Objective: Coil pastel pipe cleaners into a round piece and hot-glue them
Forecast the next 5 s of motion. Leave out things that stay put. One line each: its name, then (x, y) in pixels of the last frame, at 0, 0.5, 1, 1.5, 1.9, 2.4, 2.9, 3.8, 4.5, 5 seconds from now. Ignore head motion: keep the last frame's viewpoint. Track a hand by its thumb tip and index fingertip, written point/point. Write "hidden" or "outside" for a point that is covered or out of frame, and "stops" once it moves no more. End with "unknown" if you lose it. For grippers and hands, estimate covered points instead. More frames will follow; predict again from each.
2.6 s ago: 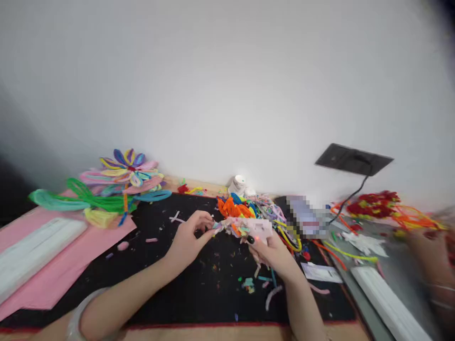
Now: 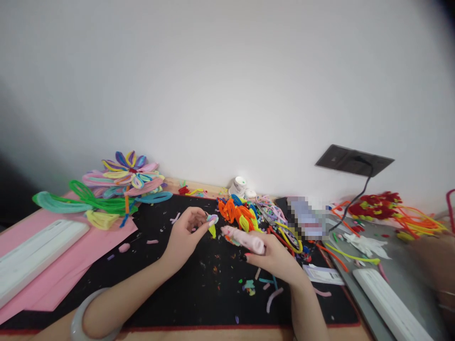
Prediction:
pink hot glue gun: (246, 242) (234, 261) stops
pastel pipe cleaner coil: (212, 220) (210, 217) (215, 225) (219, 229) (221, 233) (223, 236) (223, 236) (221, 233) (219, 230) (218, 229)
short lilac pipe cleaner: hidden hidden hidden (268, 201) (238, 226) (231, 230) (231, 230) (230, 229) stops
left hand: (210, 222)/(204, 218) (211, 218)/(203, 215) (213, 226)/(209, 222) (214, 231)/(214, 227) (216, 233)/(216, 230) (217, 236)/(218, 234) (218, 235)/(220, 231) (218, 233)/(218, 230) (219, 228)/(216, 225) (219, 227)/(215, 224)
right hand: (246, 256)/(242, 249) (251, 277)/(239, 253) (284, 218)/(278, 212) (272, 209)/(265, 203) (244, 230)/(237, 229) (239, 232)/(232, 233) (238, 233)/(231, 235) (238, 233)/(231, 230) (235, 235)/(230, 233) (236, 236)/(230, 232)

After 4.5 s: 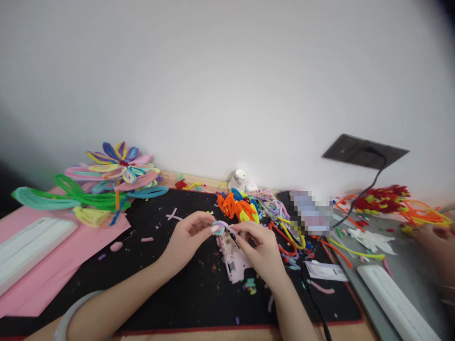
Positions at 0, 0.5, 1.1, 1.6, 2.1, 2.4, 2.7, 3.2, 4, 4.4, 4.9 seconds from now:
pink hot glue gun: (233, 260) (233, 260) (234, 259) (259, 235) (253, 231) (253, 231) (255, 231) (255, 231) (251, 234) (247, 237) (232, 261)
pastel pipe cleaner coil: (218, 229) (217, 228) (211, 217) (211, 217) (214, 221) (214, 221) (213, 220) (212, 220) (210, 218) (210, 218) (208, 214)
short lilac pipe cleaner: (228, 226) (227, 225) (224, 213) (223, 211) (225, 214) (225, 214) (225, 213) (223, 213) (222, 210) (223, 210) (219, 207)
left hand: (218, 227)/(214, 223) (218, 226)/(214, 222) (209, 216)/(206, 212) (211, 217)/(206, 213) (212, 221)/(208, 217) (213, 221)/(208, 217) (213, 220)/(207, 216) (211, 218)/(206, 214) (210, 216)/(205, 212) (209, 216)/(205, 211) (207, 213)/(202, 209)
right hand: (235, 234)/(230, 232) (236, 236)/(230, 231) (256, 272)/(240, 245) (254, 248)/(243, 240) (246, 242)/(244, 242) (247, 243)/(249, 246) (248, 243)/(248, 245) (246, 244)/(241, 242) (245, 246)/(239, 245) (241, 248)/(240, 252) (249, 272)/(240, 252)

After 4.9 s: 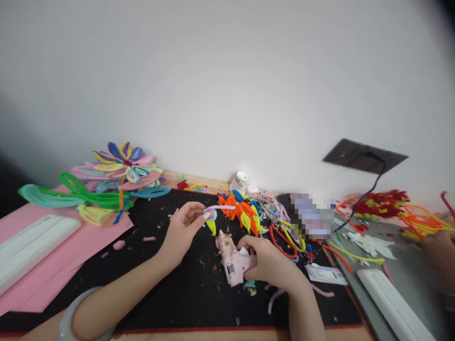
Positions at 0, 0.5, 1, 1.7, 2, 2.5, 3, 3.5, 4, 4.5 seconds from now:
pastel pipe cleaner coil: (210, 215) (224, 236) (224, 237) (224, 236) (224, 236) (224, 236) (224, 236) stops
short lilac pipe cleaner: (221, 207) (231, 232) (231, 232) (231, 231) stops
left hand: (210, 213)/(204, 209) (220, 236)/(219, 232) (222, 237)/(218, 230) (221, 235)/(218, 231) (220, 235)/(217, 233) (220, 234)/(217, 233) (221, 235)/(218, 231) (220, 235)/(216, 236) (218, 229)/(213, 229) (217, 231)/(214, 229)
right hand: (249, 273)/(241, 253) (242, 238)/(233, 236) (244, 234)/(235, 235) (244, 234)/(235, 235) (244, 234)/(235, 235) (244, 235)/(235, 235) (243, 235)/(235, 235) stops

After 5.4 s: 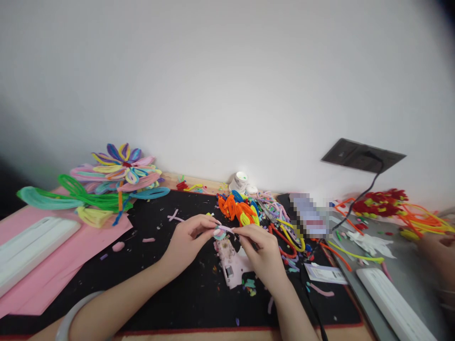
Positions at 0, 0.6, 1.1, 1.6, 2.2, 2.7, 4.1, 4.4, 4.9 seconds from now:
pastel pipe cleaner coil: (220, 233) (221, 234) (219, 234) (219, 234) (215, 227) (214, 225) (218, 233) stops
left hand: (216, 231)/(215, 231) (216, 232)/(215, 231) (217, 231)/(212, 233) (217, 230)/(213, 234) (214, 223)/(209, 227) (212, 222)/(209, 225) (219, 227)/(212, 230) stops
right hand: (241, 235)/(231, 235) (241, 235)/(230, 235) (240, 236)/(229, 235) (239, 236)/(228, 236) (237, 237)/(226, 231) (233, 241)/(222, 234) (228, 239)/(223, 227) stops

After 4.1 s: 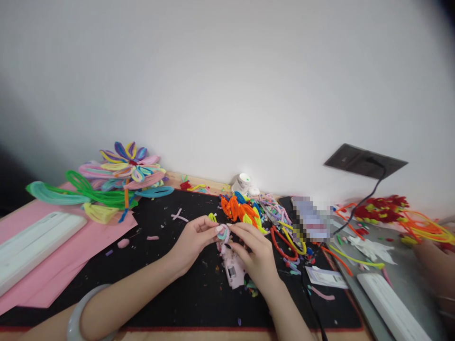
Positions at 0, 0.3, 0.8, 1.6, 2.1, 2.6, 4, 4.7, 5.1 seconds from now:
left hand: (224, 227)/(217, 230) (224, 228)/(217, 230) (224, 228)/(217, 231) (225, 229)/(217, 231) (226, 229)/(218, 232) (224, 229)/(218, 231) (226, 231)/(220, 231) (230, 237)/(221, 231) (229, 236)/(221, 231)

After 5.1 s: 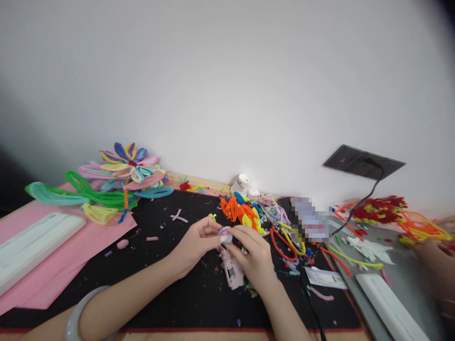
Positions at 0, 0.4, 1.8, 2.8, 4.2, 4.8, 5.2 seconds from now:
pink hot glue gun: (232, 266) (232, 266) (232, 266) (232, 266) (262, 226) (257, 229) (256, 229)
pastel pipe cleaner coil: (226, 236) (226, 236) (223, 232) (226, 232) (216, 220) (220, 225) (221, 226)
short lilac pipe cleaner: (227, 229) (228, 229) (227, 228) (232, 228) (218, 212) (222, 217) (222, 217)
left hand: (229, 237)/(220, 232) (227, 233)/(220, 231) (225, 229)/(217, 228) (226, 231)/(227, 223) (220, 220)/(214, 214) (224, 224)/(219, 218) (222, 225)/(219, 220)
right hand: (229, 240)/(225, 231) (230, 241)/(226, 229) (229, 241)/(227, 228) (243, 233)/(233, 233) (257, 240)/(251, 231) (252, 236)/(252, 243) (251, 237)/(252, 244)

